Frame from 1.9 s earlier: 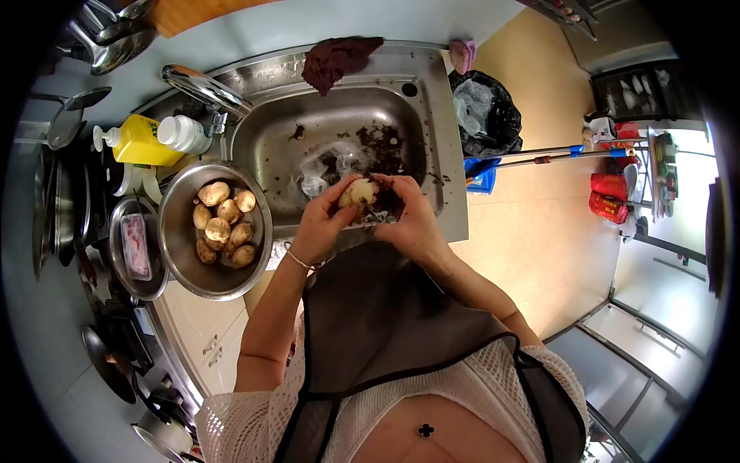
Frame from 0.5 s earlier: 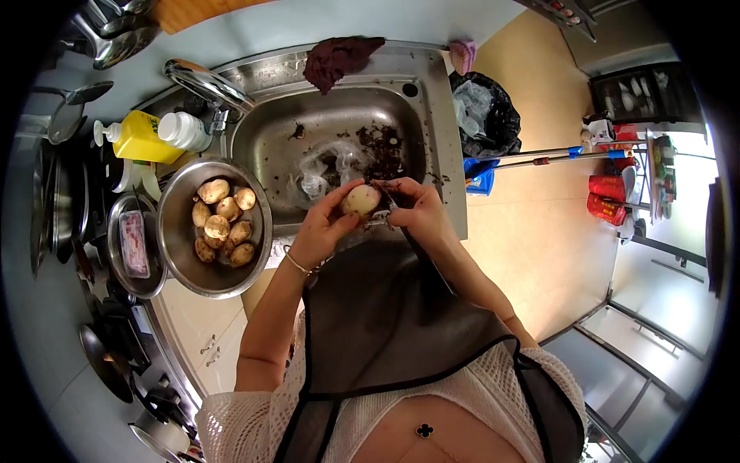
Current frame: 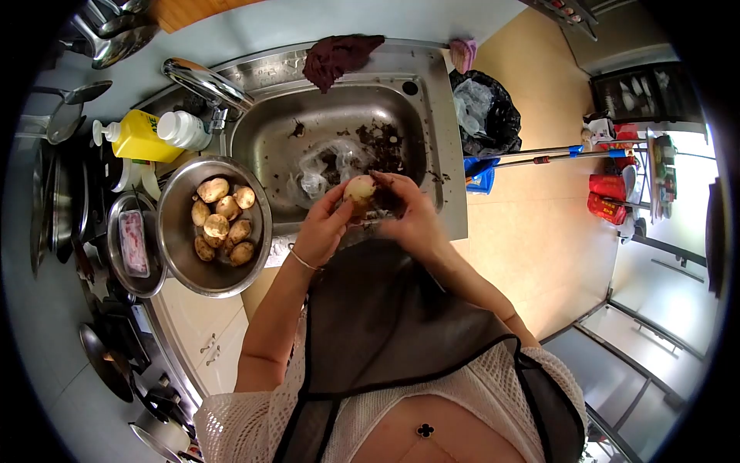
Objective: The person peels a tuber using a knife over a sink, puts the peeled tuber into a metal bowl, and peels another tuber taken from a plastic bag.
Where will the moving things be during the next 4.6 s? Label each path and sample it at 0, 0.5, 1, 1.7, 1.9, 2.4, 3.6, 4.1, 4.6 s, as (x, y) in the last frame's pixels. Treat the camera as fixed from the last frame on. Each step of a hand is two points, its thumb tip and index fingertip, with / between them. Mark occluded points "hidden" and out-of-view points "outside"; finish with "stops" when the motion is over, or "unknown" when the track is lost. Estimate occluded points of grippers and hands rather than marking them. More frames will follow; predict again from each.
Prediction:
small metal knife: (378, 207) (375, 203) (393, 201) (382, 205) (383, 203) (368, 215) (381, 205) (371, 213) (372, 212)
right hand: (376, 220)/(373, 183) (381, 214)/(378, 173) (392, 227)/(378, 184) (392, 218)/(381, 175) (384, 218)/(372, 181) (379, 215)/(378, 174) (386, 221)/(369, 182) (376, 219)/(372, 174) (378, 222)/(369, 175)

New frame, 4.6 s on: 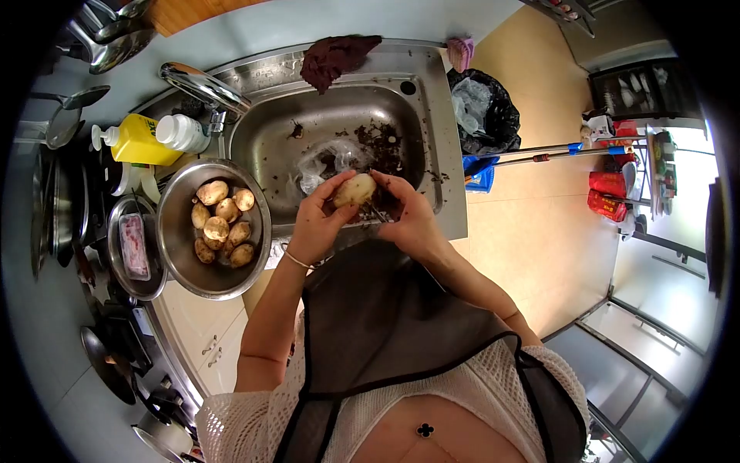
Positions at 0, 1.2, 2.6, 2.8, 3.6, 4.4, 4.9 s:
left hand: (355, 206)/(353, 173) (355, 204)/(353, 177) (337, 206)/(347, 176) (329, 192)/(344, 170) (349, 211)/(360, 182) (339, 185)/(362, 180) (342, 187)/(366, 183)
right hand: (382, 222)/(373, 175) (384, 224)/(377, 174) (378, 228)/(366, 183) (383, 222)/(371, 178) (388, 225)/(374, 196) (382, 217)/(377, 186) (385, 218)/(382, 187)

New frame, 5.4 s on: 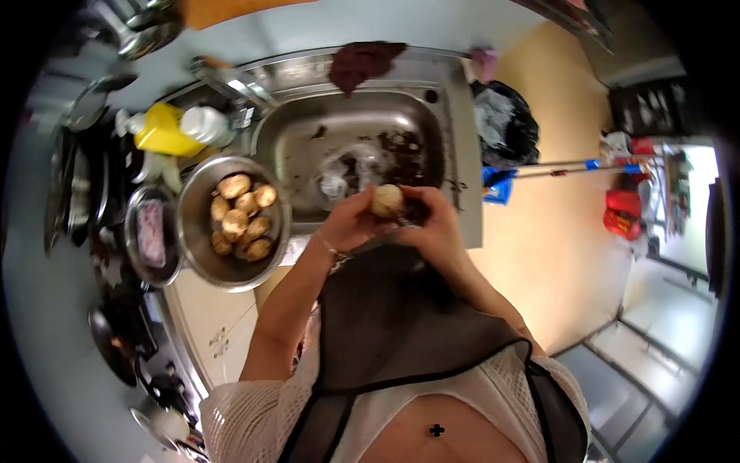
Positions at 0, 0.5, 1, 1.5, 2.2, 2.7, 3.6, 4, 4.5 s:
small pale peeled tuber: (386, 200) (225, 213) (209, 195) stops
large oval brown tuber: hidden hidden hidden hidden (335, 173) (332, 188) (343, 167) (361, 183) (365, 189)
small metal knife: (400, 220) (408, 186) (411, 196) (413, 190) (380, 202) (355, 226) (383, 189) (383, 200) (391, 190)
left hand: (364, 180)/(393, 185) (226, 218)/(214, 203) (342, 186)/(340, 182) (336, 194)/(329, 189) (330, 177)/(329, 152) (337, 211)/(319, 164) (342, 175)/(332, 138) (364, 206)/(360, 156) (367, 208)/(362, 162)
right hand: (402, 225)/(404, 189) (407, 190)/(415, 158) (415, 205)/(411, 174) (412, 210)/(397, 188) (379, 214)/(386, 156) (349, 232)/(359, 167) (391, 205)/(393, 144) (384, 206)/(378, 161) (398, 212)/(381, 171)

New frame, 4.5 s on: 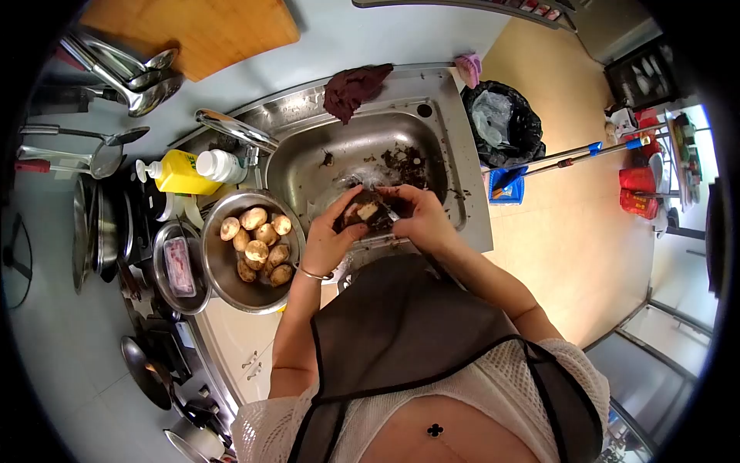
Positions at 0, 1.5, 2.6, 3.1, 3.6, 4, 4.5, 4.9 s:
small metal knife: (387, 210) (380, 221) (404, 198) (400, 208) stops
right hand: (396, 229)/(377, 193) (389, 222)/(381, 194) (402, 213)/(391, 198) (398, 220)/(390, 202) stops

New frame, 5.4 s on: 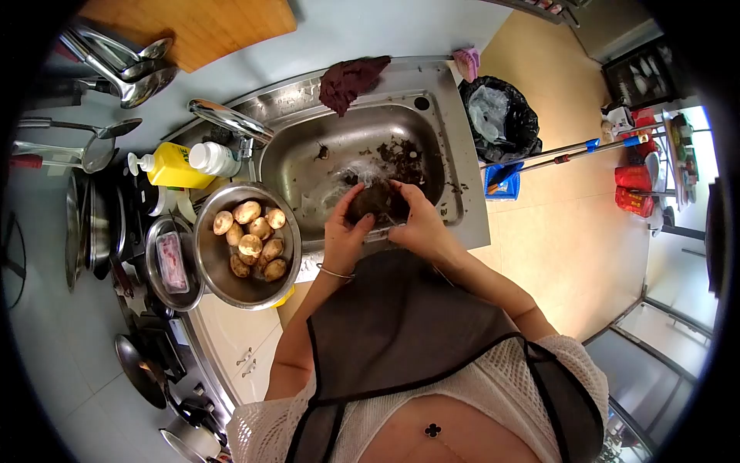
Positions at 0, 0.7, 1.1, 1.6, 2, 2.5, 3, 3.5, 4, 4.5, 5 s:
large oval brown tuber: (370, 203) (368, 205) (366, 204) (358, 205) (360, 206) (361, 206) (361, 203) (353, 205) (359, 203) (361, 207) (366, 207)
small metal knife: (390, 221) (394, 196) (392, 199) (388, 205) (389, 200) (389, 207) (382, 212) (376, 217) (377, 216) (393, 203) (391, 203)
left hand: (373, 216)/(362, 185) (360, 214)/(360, 186) (363, 221)/(359, 188) (359, 222)/(356, 186) (360, 228)/(358, 187) (356, 215)/(358, 191) (366, 218)/(358, 187) (357, 218)/(346, 187) (359, 221)/(353, 185) (360, 220)/(354, 187) (370, 227)/(364, 194)
right hand: (386, 236)/(390, 184) (394, 213)/(381, 193) (395, 213)/(383, 193) (392, 220)/(376, 196) (392, 221)/(378, 196) (388, 220)/(376, 193) (388, 221)/(381, 185) (380, 222)/(368, 187) (388, 216)/(382, 177) (392, 218)/(382, 187) (391, 219)/(379, 194)

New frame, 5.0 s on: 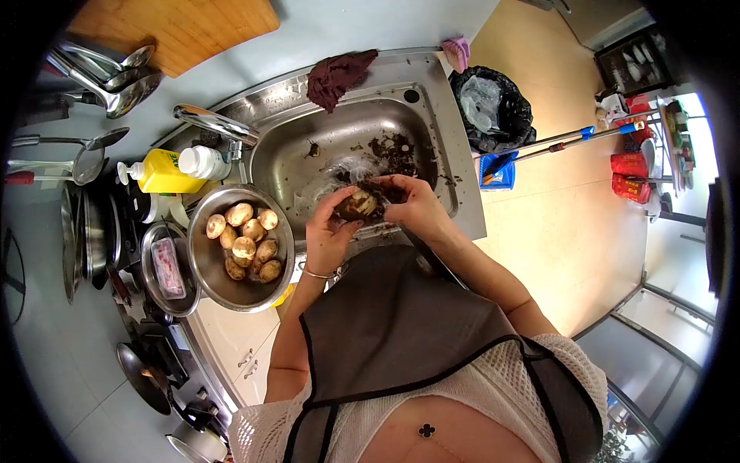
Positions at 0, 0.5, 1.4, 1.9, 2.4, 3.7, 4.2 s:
small metal knife: (382, 200) (385, 195) (386, 209) (385, 199) (372, 218) (376, 217) (385, 204)
left hand: (361, 225)/(354, 192) (347, 219)/(327, 184) (359, 234)/(357, 190) (357, 228)/(354, 188) (359, 218)/(351, 180) (357, 230)/(357, 190) (356, 224)/(356, 188)
right hand: (383, 216)/(369, 191) (386, 199)/(390, 163) (389, 226)/(371, 196) (384, 223)/(373, 195) (375, 221)/(369, 184) (380, 217)/(371, 188) (387, 219)/(375, 193)

